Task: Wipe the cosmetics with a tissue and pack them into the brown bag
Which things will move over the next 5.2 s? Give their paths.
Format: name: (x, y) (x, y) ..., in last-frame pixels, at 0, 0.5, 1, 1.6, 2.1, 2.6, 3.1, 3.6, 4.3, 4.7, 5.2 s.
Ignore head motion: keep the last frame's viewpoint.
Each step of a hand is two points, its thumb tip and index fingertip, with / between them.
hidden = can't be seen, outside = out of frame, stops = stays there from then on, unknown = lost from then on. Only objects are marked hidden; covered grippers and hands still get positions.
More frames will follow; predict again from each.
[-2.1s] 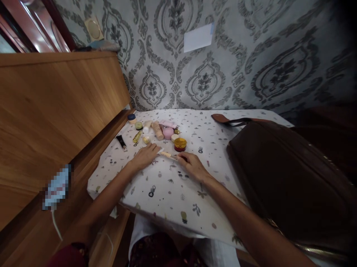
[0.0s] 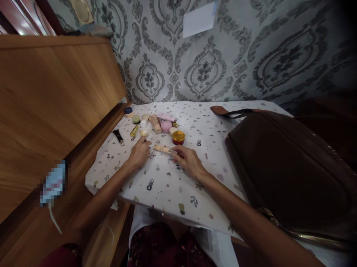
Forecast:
beige cosmetic tube with metallic cap: (165, 150) (165, 150) (163, 153) (162, 153) (163, 154) (161, 142) (164, 137) (179, 147) (174, 148) (173, 153) (176, 152)
crumpled white tissue: (150, 150) (160, 151) (151, 152) (148, 154) (157, 154) (142, 151) (164, 151) (167, 154) (154, 154) (156, 165) (156, 158)
left hand: (147, 147)/(153, 145) (156, 151)/(162, 148) (150, 151)/(156, 149) (146, 152)/(151, 152) (153, 155)/(159, 155) (145, 148)/(145, 147) (171, 149)/(170, 147) (168, 156)/(170, 154) (159, 145)/(156, 154) (165, 161)/(166, 167) (166, 155)/(159, 162)
right hand: (172, 154)/(170, 153) (167, 155)/(168, 151) (169, 156)/(169, 153) (168, 151)/(167, 153) (166, 157)/(169, 155) (173, 146)/(176, 146) (166, 153)/(168, 156) (176, 143)/(174, 148) (175, 145)/(171, 144) (171, 152)/(165, 150) (178, 143)/(181, 146)

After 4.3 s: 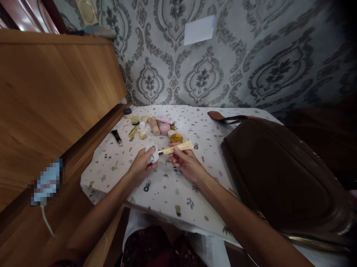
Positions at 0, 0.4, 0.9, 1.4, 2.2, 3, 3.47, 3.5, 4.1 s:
beige cosmetic tube with metallic cap: (172, 149) (172, 155) (174, 153) (268, 149) outside (346, 161) hidden hidden hidden
crumpled white tissue: (153, 155) (154, 166) (155, 159) (178, 155) (304, 177) (289, 188) stops
left hand: (159, 146)/(155, 155) (164, 162)/(164, 168) (165, 156)/(158, 163) (194, 150)/(184, 153) (271, 166)/(350, 170) (255, 172)/(330, 172) (253, 172)/(336, 173) (253, 171)/(335, 172) (252, 173)/(326, 171)
right hand: (174, 147)/(170, 146) (170, 153)/(164, 152) (177, 145)/(179, 148) (309, 145)/(271, 142) unknown

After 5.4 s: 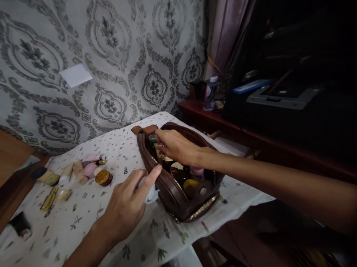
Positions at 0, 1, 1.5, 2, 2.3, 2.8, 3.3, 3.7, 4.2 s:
crumpled white tissue: (151, 193) hidden hidden hidden hidden (98, 156) (77, 151) (64, 223) (56, 226)
pink cosmetic tube with silver cap: (91, 158) (91, 158) (91, 158) (91, 158) (91, 158) (91, 157) (90, 156) (93, 207) (98, 214)
left hand: (136, 189)/(159, 166) (103, 205)/(111, 190) (55, 183)/(57, 183) (69, 176)/(62, 173) (65, 175)/(60, 175) (102, 156)/(100, 154) (88, 155)/(87, 149) (73, 218)/(83, 204) (55, 221)/(61, 219)
right hand: (158, 145)/(156, 144) (131, 259)/outside unknown

